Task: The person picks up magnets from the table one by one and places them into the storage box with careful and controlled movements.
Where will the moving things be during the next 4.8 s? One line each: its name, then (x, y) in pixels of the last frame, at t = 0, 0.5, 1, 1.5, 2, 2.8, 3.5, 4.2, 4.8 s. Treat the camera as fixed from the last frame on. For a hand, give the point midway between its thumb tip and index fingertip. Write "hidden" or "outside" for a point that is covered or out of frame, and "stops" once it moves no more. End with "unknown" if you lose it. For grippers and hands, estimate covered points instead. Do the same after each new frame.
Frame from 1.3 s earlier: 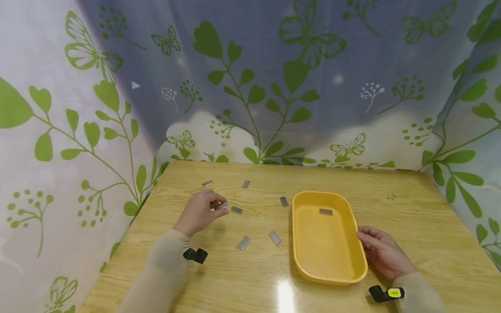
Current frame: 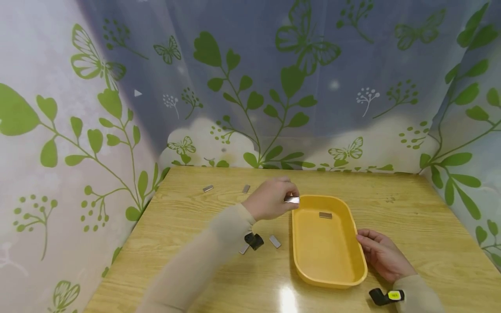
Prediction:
small silver rectangular magnet: (293, 200) (318, 210) (325, 215) hidden hidden hidden hidden hidden hidden
left hand: (296, 202) (318, 212) (322, 214) (328, 220) (335, 228) (332, 230) (331, 228) (321, 215) (316, 211)

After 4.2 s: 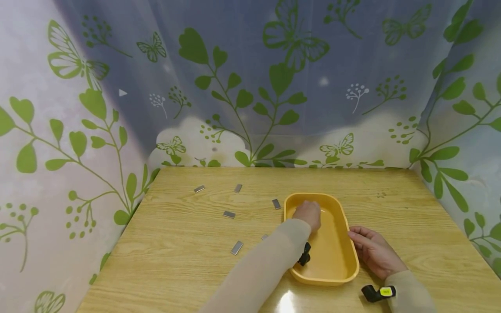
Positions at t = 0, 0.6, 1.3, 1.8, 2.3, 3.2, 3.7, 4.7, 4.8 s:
left hand: (313, 213) (308, 209) (311, 212) (323, 209) (318, 190) (213, 178) (202, 183) (209, 189) (209, 190)

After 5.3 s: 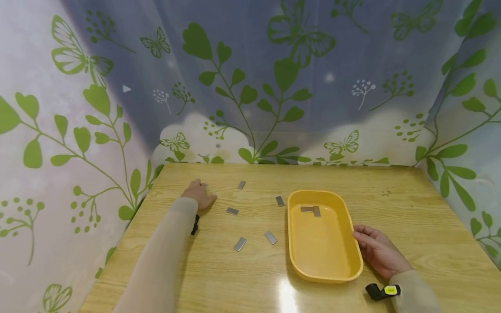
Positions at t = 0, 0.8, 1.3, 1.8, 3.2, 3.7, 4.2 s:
left hand: (213, 189) (209, 199) (207, 212) (203, 214) stops

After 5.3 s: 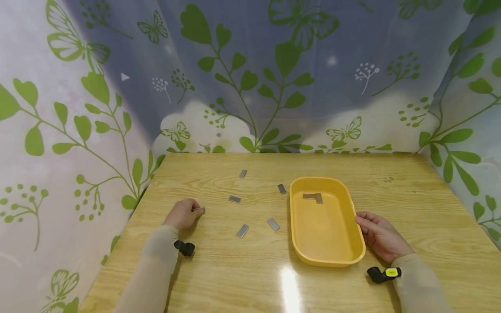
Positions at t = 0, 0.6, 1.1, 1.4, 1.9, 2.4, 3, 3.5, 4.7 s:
small silver rectangular magnet: (200, 210) (198, 211) (200, 214) (201, 214) (202, 215) (206, 214) (248, 211) (262, 217) (329, 210)
left hand: (204, 208) (204, 210) (205, 210) (205, 211) (206, 213) (211, 213) (249, 212) (262, 216) (324, 210)

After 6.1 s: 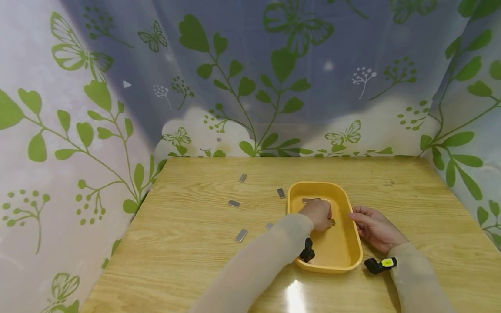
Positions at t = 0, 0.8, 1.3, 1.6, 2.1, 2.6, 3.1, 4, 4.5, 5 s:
small silver rectangular magnet: (332, 223) (330, 215) (330, 215) (329, 216) (328, 217) (326, 211) (326, 211) (322, 211) stops
left hand: (325, 219) (325, 213) (325, 213) (325, 213) (326, 213) (320, 209) (318, 209) (308, 189) (254, 209) (244, 226)

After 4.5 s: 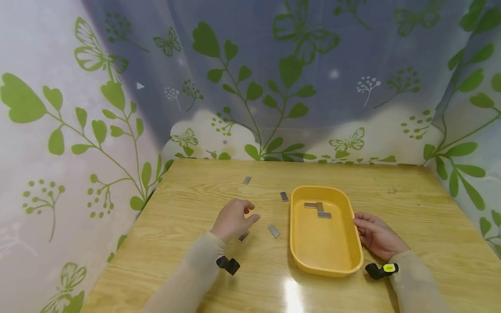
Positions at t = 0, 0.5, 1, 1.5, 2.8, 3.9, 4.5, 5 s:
left hand: (258, 210) (247, 227) stops

